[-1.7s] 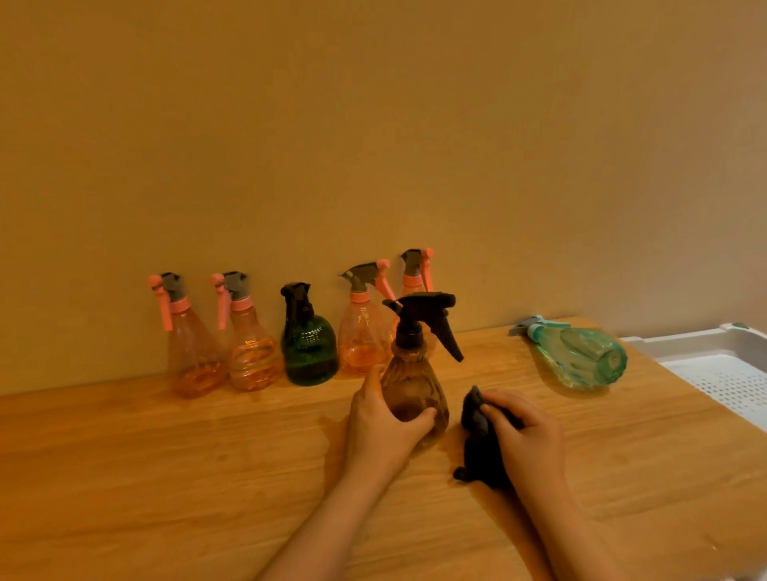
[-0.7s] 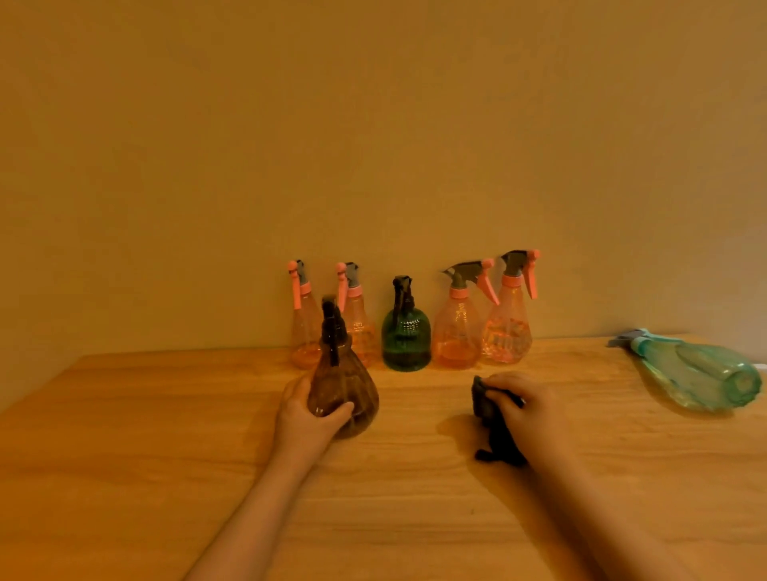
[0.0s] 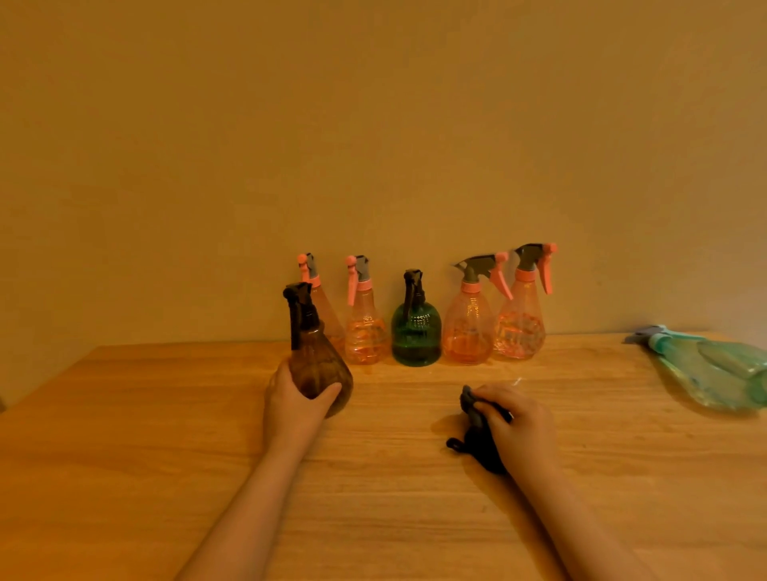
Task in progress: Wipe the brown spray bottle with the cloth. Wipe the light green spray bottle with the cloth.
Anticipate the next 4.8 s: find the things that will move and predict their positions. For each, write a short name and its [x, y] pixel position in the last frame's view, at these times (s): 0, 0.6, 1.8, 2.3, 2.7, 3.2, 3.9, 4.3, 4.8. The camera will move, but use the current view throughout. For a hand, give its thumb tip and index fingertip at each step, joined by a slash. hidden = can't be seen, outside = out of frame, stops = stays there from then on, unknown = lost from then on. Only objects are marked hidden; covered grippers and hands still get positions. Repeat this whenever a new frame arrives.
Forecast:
light green spray bottle: [713, 368] [713, 368] [734, 367] [676, 386] [601, 418] [566, 392] [585, 399] stops
dark cloth: [481, 435] [544, 421] [757, 453] [751, 449] [667, 446] [615, 448] [629, 448] [629, 447] [636, 431]
left hand: [339, 384]/[293, 357] [353, 376]/[293, 349] outside/[715, 334] [687, 405]/[664, 349] [580, 363]/[575, 373] [597, 421]/[539, 360] [625, 476]/[568, 359] [614, 452]/[565, 358] [624, 483]/[570, 359]
right hand: [481, 406]/[469, 392] [547, 384]/[539, 370] outside outside [664, 417]/[643, 402] [604, 414]/[605, 398] [619, 416]/[622, 395] [619, 417]/[621, 392] [631, 404]/[628, 383]

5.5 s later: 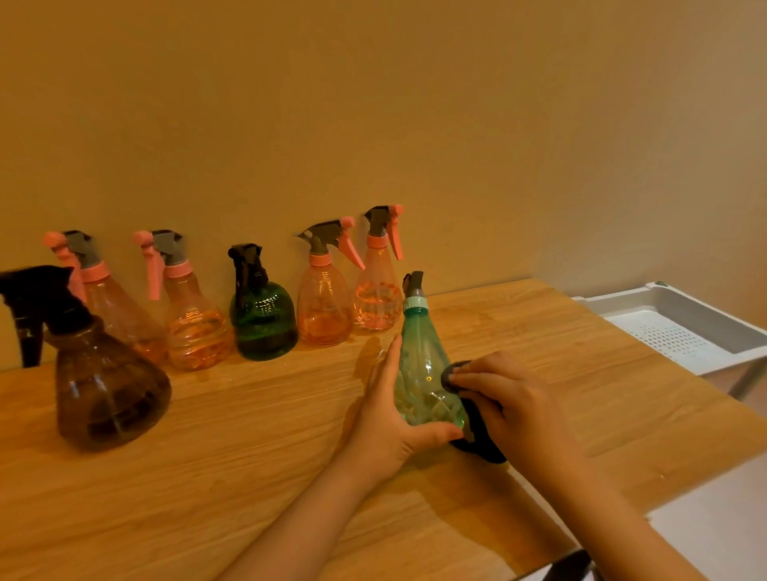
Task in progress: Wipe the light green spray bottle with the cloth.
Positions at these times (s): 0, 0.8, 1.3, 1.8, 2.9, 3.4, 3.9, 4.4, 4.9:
dark cloth: [475, 417] [467, 416] [462, 409] [463, 420] [455, 357] [453, 436] [457, 446] [464, 396] [446, 357]
left hand: [475, 439]/[407, 331] [476, 443]/[408, 332] [462, 442]/[405, 331] [429, 392]/[392, 327] [440, 401]/[408, 334] [425, 386]/[401, 336] [417, 390]/[398, 337] [435, 413]/[419, 342] [447, 418]/[396, 320]
right hand: [460, 383]/[447, 376] [455, 399]/[438, 392] [460, 422]/[442, 411] [460, 424]/[444, 416] [433, 326]/[423, 311] [437, 433]/[427, 417] [446, 418]/[439, 404] [443, 356]/[443, 341] [427, 331]/[425, 310]

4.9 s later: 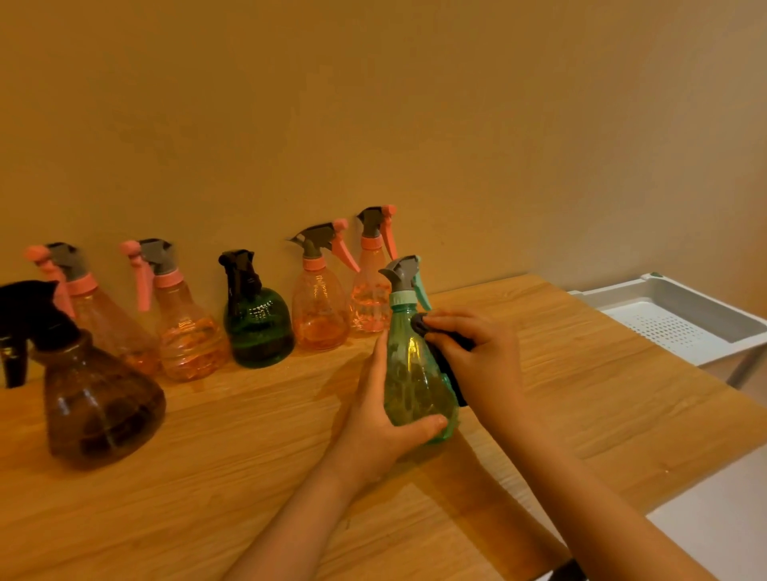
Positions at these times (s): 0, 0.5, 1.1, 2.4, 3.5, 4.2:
dark cloth: [446, 359] [461, 434] [468, 403] [450, 447] [451, 407] [447, 450]
left hand: [449, 421]/[394, 322] [439, 396]/[397, 320] [430, 410]/[395, 323] [414, 400]/[389, 325] [419, 394]/[396, 330] [415, 389]/[390, 326]
right hand: [426, 332]/[422, 312] [455, 429]/[442, 419] [446, 366]/[442, 343] [442, 433]/[431, 422] [433, 376]/[429, 356] [433, 432]/[428, 422]

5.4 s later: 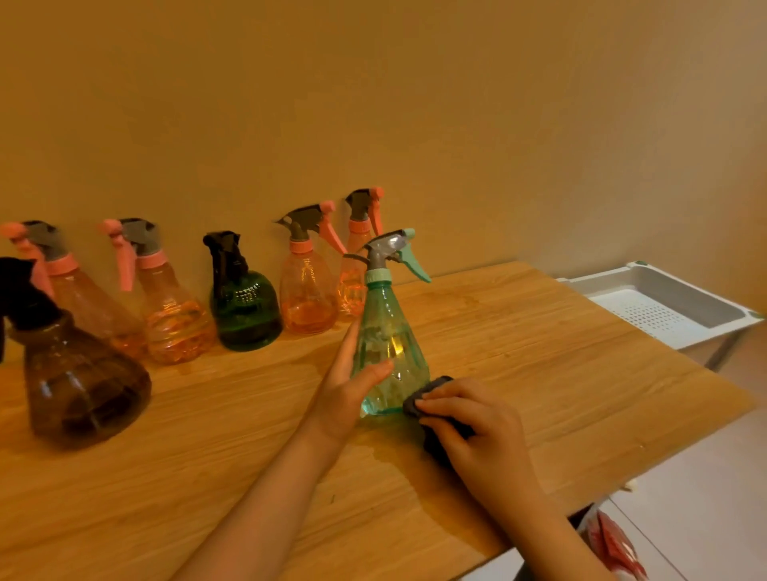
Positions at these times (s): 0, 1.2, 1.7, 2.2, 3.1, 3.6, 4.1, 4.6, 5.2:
light green spray bottle: [387, 343] [397, 350] [389, 345] [377, 344] [395, 348] [383, 344] [370, 343] [391, 348] [377, 340]
dark cloth: [433, 419] [434, 361] [438, 430] [427, 427] [423, 340] [429, 417] [414, 421] [424, 349] [418, 413]
left hand: [401, 365]/[381, 309] [411, 381]/[383, 311] [411, 368]/[376, 306] [384, 367]/[382, 318] [415, 377]/[383, 299] [395, 361]/[367, 302] [385, 352]/[362, 307] [392, 367]/[372, 318] [391, 356]/[374, 312]
right hand: [425, 411]/[414, 400] [420, 327]/[417, 308] [427, 408]/[420, 391] [420, 405]/[411, 400] [416, 300]/[417, 280] [421, 398]/[414, 383] [410, 401]/[405, 389] [412, 316]/[410, 296] [409, 405]/[402, 392]

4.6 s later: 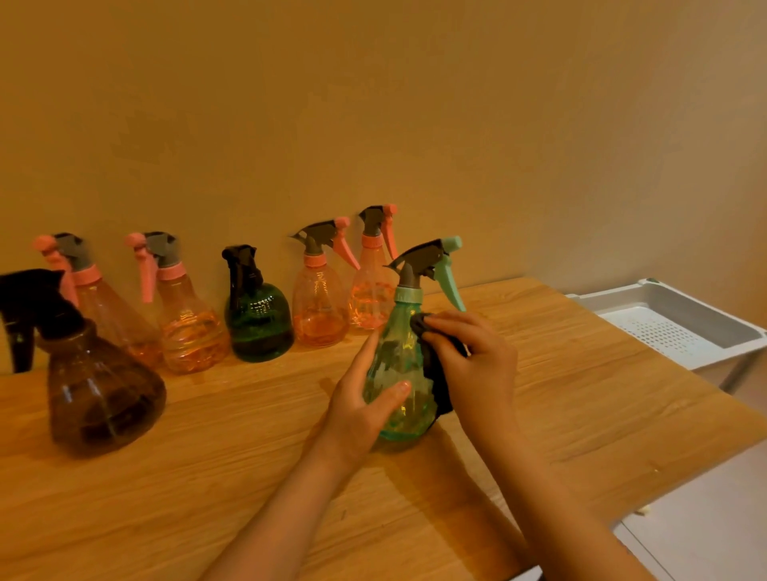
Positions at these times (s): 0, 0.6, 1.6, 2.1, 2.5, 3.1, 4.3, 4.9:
light green spray bottle: [403, 363] [390, 355] [401, 360] [389, 356] [375, 354] [380, 358] [388, 356] [374, 356]
dark cloth: [436, 365] [429, 430] [439, 394] [430, 414] [428, 432] [431, 432] [421, 429] [408, 420]
left hand: [404, 383]/[385, 333] [404, 371]/[386, 327] [406, 389]/[401, 333] [411, 374]/[386, 325] [398, 359]/[381, 331] [410, 367]/[386, 335] [392, 366]/[389, 329] [376, 359]/[378, 332]
right hand: [425, 332]/[423, 313] [420, 421]/[413, 408] [427, 362]/[428, 344] [419, 382]/[419, 364] [415, 410]/[415, 385] [419, 405]/[416, 390] [410, 407]/[407, 393] [400, 414]/[395, 407]

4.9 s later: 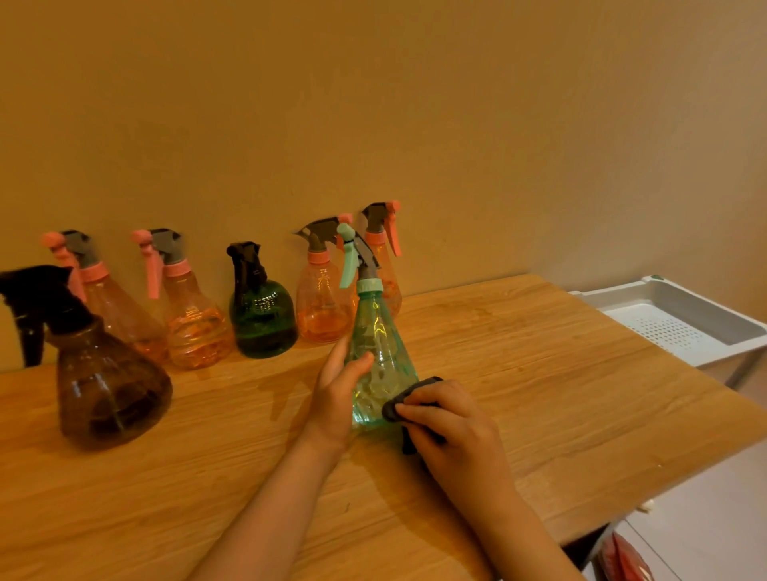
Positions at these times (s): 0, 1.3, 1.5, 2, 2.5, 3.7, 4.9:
dark cloth: [411, 414] [438, 434] [424, 425] [429, 431] [432, 417] [427, 427] [434, 389]
left hand: [379, 354]/[381, 328] [400, 363]/[394, 333] [389, 356]/[386, 329] [394, 362]/[390, 328] [397, 364]/[392, 325] stops
right hand: [403, 408]/[398, 402] [424, 408]/[419, 396] [410, 414]/[406, 404] [421, 404]/[415, 394] [418, 386]/[414, 370] [416, 402]/[410, 391] [419, 360]/[417, 343]

